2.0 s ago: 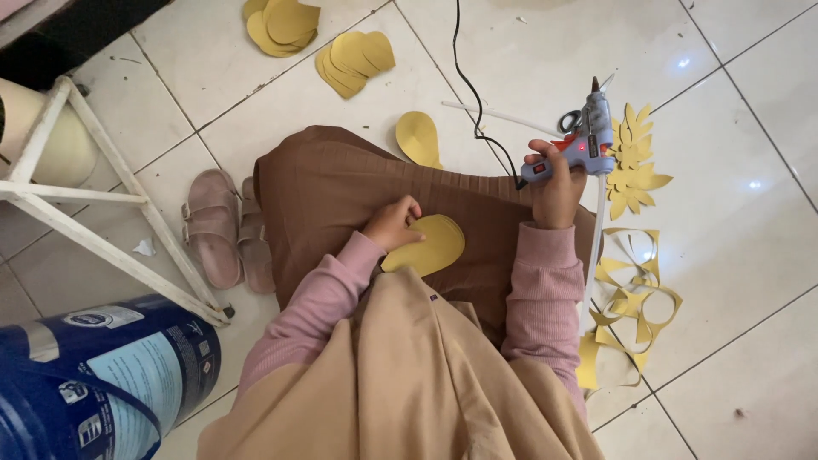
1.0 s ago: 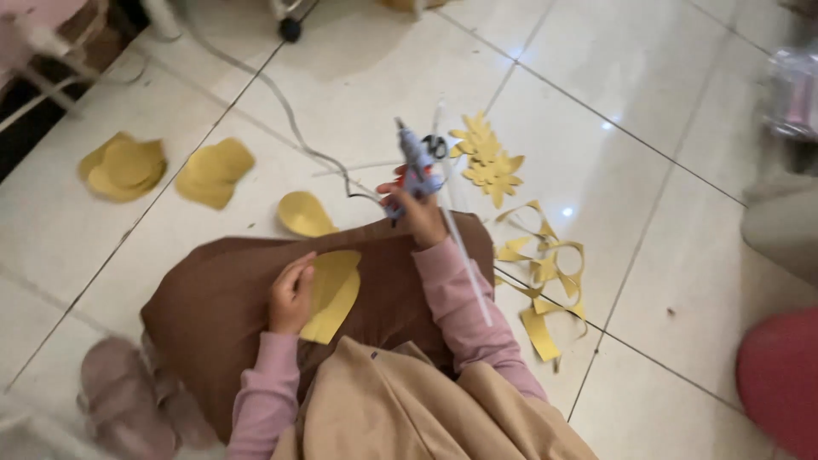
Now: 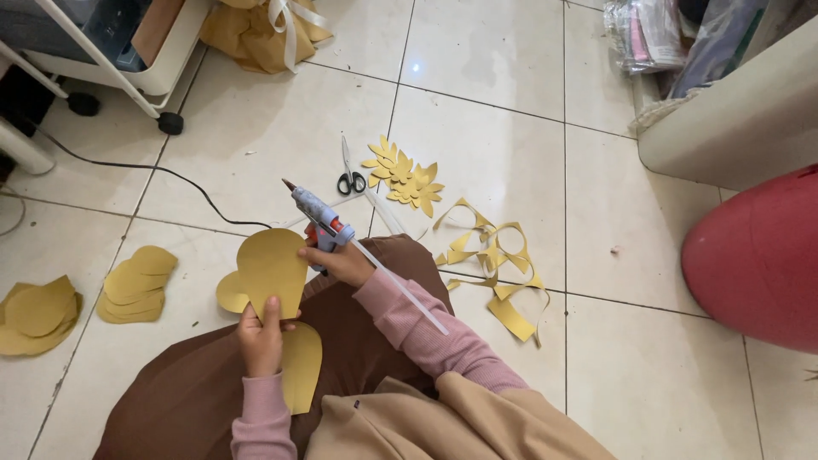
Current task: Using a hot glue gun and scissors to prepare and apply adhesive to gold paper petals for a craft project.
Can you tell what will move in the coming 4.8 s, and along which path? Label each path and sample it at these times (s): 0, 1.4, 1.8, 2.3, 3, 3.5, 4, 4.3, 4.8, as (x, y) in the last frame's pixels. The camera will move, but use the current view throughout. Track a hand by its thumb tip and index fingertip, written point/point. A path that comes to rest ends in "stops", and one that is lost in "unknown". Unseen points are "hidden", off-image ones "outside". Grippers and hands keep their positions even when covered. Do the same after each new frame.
blue hot glue gun: (322, 220) (315, 227) (314, 227) (313, 226) (314, 225) (314, 226) (309, 241) (302, 261) (298, 274)
gold paper petal: (272, 271) (276, 286) (245, 288) (233, 290) (231, 289) (228, 292) (229, 287) (205, 271) (196, 259)
left hand: (272, 296)/(275, 295) (289, 313)/(287, 310) (264, 311)/(262, 308) (254, 312)/(251, 309) (252, 311)/(247, 305) (250, 313)/(245, 308) (253, 306)/(251, 310) (227, 288)/(229, 294) (209, 277)/(217, 287)
right hand: (298, 254)/(303, 236) (296, 261)/(302, 246) (299, 249)/(301, 247) (301, 248)/(301, 256) (301, 246)/(300, 251) (302, 249)/(306, 239) (297, 259)/(288, 246) (293, 279)/(288, 268) (291, 290)/(294, 284)

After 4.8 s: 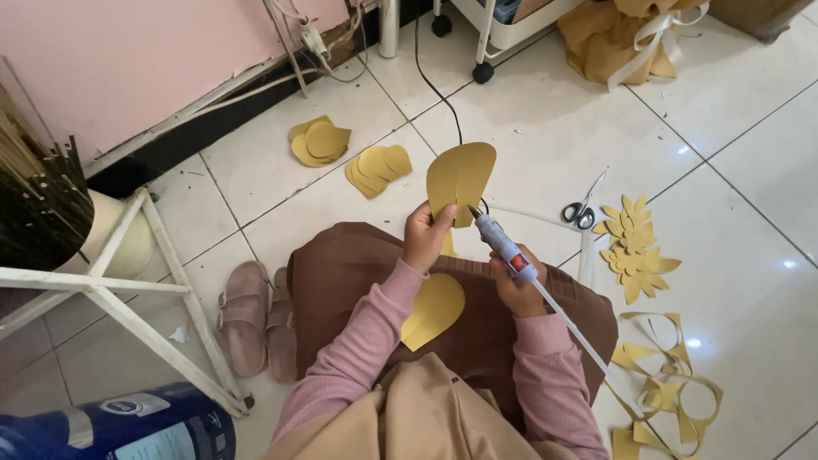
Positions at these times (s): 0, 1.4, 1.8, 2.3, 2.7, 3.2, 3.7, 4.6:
blue hot glue gun: (506, 250) (509, 247) (540, 224) (569, 229) (575, 236) (573, 234) (569, 233) (576, 229)
gold paper petal: (459, 181) (472, 176) (474, 173) (517, 200) (525, 209) (523, 206) (515, 205) (458, 201)
left hand: (456, 201)/(452, 212) (459, 194)/(461, 196) (465, 198)/(463, 208) (493, 225)/(489, 225) (505, 228)/(491, 237) (519, 236)/(506, 236) (519, 231)/(512, 230) (466, 229)/(460, 223)
right hand: (491, 257)/(496, 255) (497, 251)/(505, 266) (511, 230)/(517, 225) (522, 232)/(530, 231) (525, 235)/(531, 236) (523, 238)/(535, 235) (519, 240)/(537, 231) (536, 229)/(550, 225)

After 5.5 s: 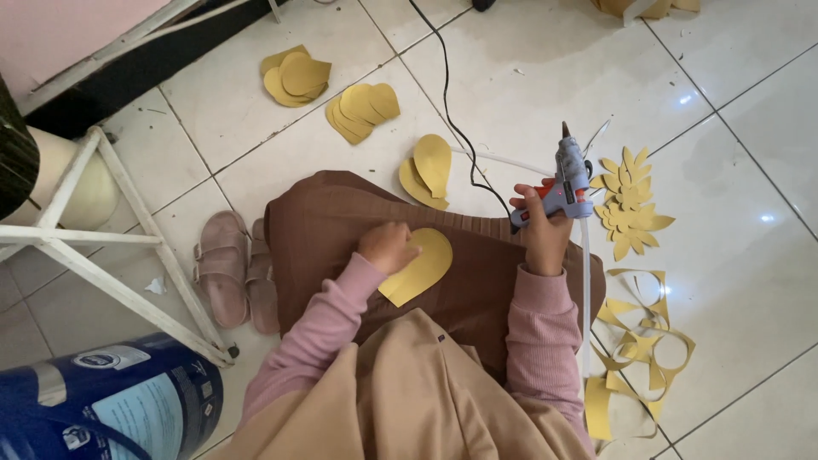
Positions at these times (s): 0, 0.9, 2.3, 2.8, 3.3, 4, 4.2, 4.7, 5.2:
blue hot glue gun: (569, 187) (566, 189) (500, 205) stops
gold paper petal: (418, 264) (427, 242) hidden hidden hidden (454, 114) (460, 117) (467, 125) (463, 115)
left hand: (420, 257)/(409, 247) (415, 226)/(421, 223) unknown
right hand: (528, 187)/(543, 180) (531, 191)/(540, 183) (491, 216)/(484, 206) (488, 210)/(485, 202) (490, 220)/(488, 204) (485, 206)/(484, 211) (487, 202)/(489, 208) (489, 202)/(495, 214) (484, 202)/(491, 224)

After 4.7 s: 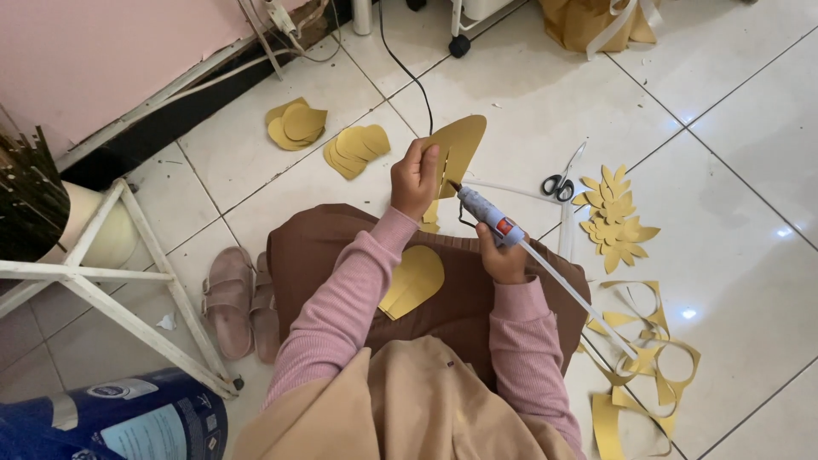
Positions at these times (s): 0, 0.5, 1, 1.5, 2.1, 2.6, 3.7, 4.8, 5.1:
blue hot glue gun: (491, 217) (488, 218) (527, 203) (540, 208) (550, 209) (544, 210) (522, 206) stops
gold paper petal: (454, 153) (450, 145) (465, 163) (488, 191) (496, 199) (496, 201) (476, 187) stops
left hand: (431, 148)/(439, 151) (425, 142)/(434, 143) (437, 154)/(446, 162) (467, 178)/(474, 181) (479, 220)/(469, 218) (479, 225)/(465, 222) (486, 214)/(477, 217) (477, 214)/(475, 214) (476, 213)/(473, 213)
right hand: (479, 221)/(487, 231) (475, 220)/(484, 240) (488, 210)/(501, 201) (487, 216)/(508, 206) (494, 214)/(507, 216) (493, 216)/(503, 219) (473, 222)/(492, 214) stops

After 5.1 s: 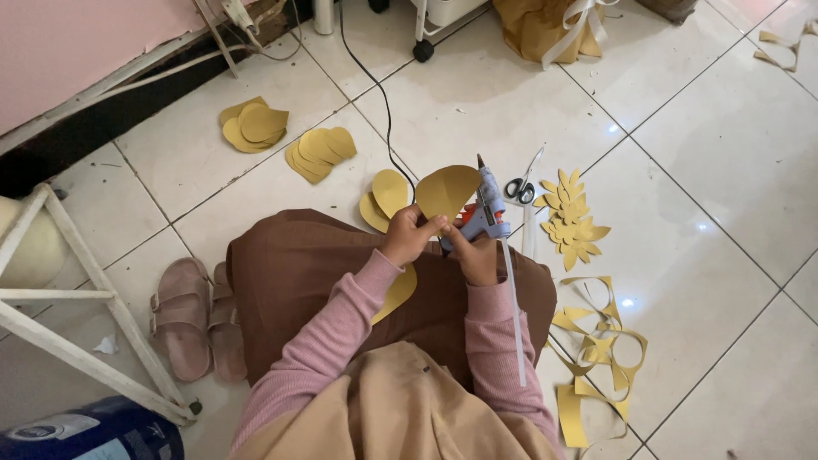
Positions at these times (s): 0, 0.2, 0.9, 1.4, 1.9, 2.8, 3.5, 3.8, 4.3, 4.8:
blue hot glue gun: (488, 208) (489, 210) (510, 220) stops
gold paper petal: (446, 193) (448, 192) (377, 172) (377, 186) (387, 193) (388, 193) (388, 195) (390, 195) (389, 195) (383, 195)
left hand: (450, 217)/(446, 217) (450, 216)/(445, 219) (390, 201)/(382, 207) (386, 205)/(380, 212) (390, 209)/(387, 221) (390, 208)/(388, 221) (388, 211)/(387, 222) (389, 212)/(388, 223) (389, 213)/(388, 223) (385, 218)/(380, 218)
right hand: (443, 226)/(463, 212) (443, 226)/(464, 212) (491, 210)/(490, 212) stops

